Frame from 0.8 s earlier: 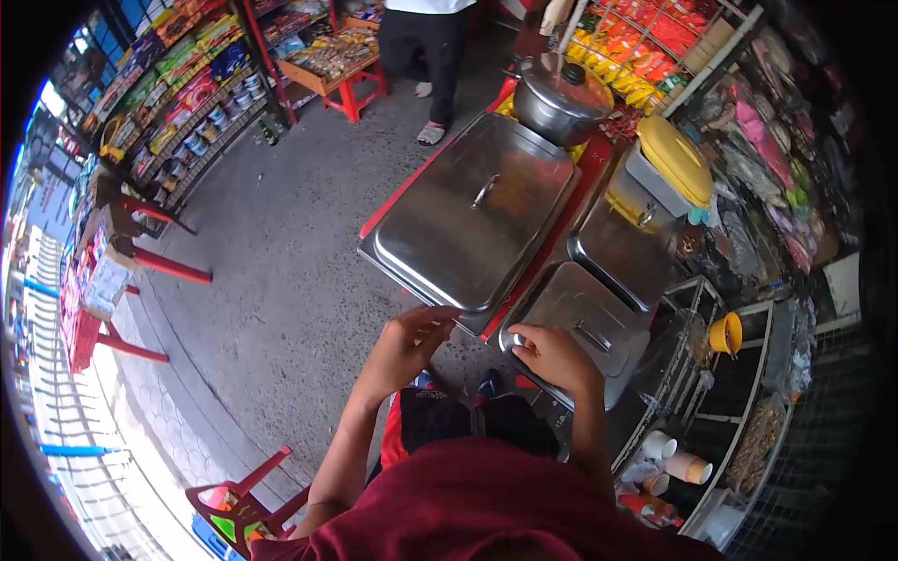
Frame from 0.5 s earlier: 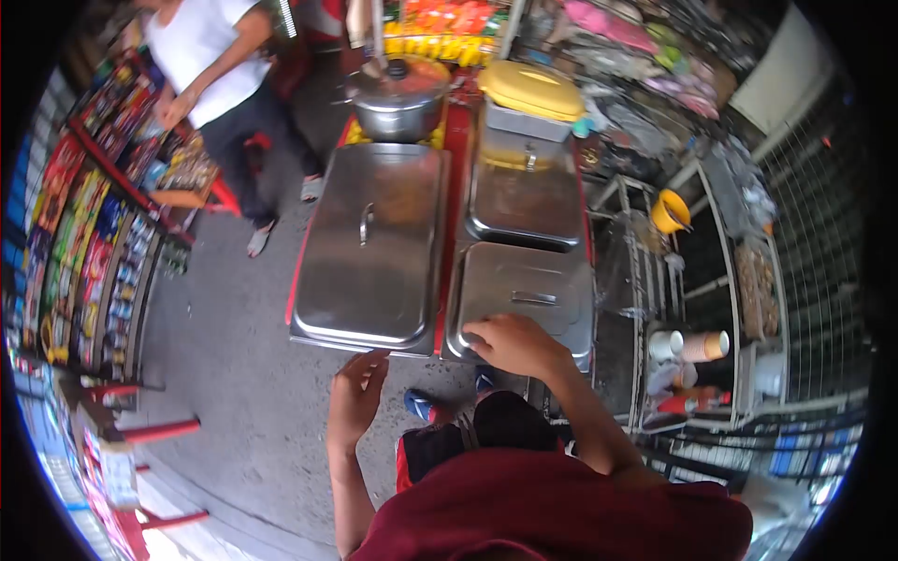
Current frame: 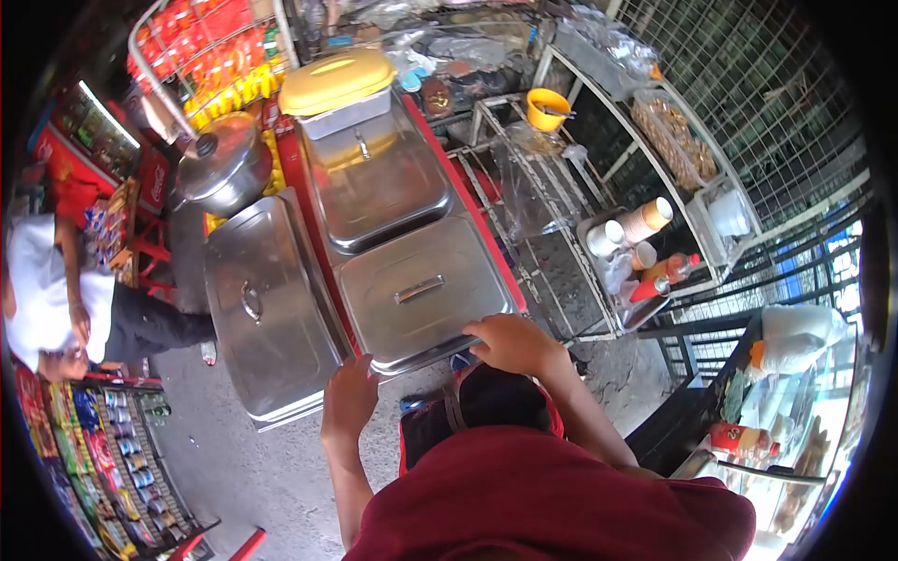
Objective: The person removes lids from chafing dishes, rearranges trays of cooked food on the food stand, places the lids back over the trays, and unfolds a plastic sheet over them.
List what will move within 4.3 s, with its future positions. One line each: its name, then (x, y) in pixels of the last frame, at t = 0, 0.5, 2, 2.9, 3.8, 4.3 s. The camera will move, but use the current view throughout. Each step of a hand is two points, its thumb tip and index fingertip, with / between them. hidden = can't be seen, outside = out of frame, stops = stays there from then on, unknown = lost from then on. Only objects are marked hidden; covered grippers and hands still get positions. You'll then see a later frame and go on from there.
large clear plastic sheet: (530, 189) (530, 189) (472, 210) (438, 234) (439, 213) (377, 304)
small crumpled whitish plastic bag: (574, 151) (574, 151) (574, 151) (573, 146) (516, 267) (319, 458)
left hand: (376, 378)/(368, 359) (461, 278)/(464, 269) (488, 201)/(497, 180) (502, 193)/(500, 179) (504, 307)/(498, 263) (317, 477)/(294, 456)
right hand: (479, 349)/(474, 334) (522, 289)/(516, 281) (544, 236)/(529, 231) (575, 153)/(576, 152) (546, 259)/(546, 242) (361, 442)/(343, 432)

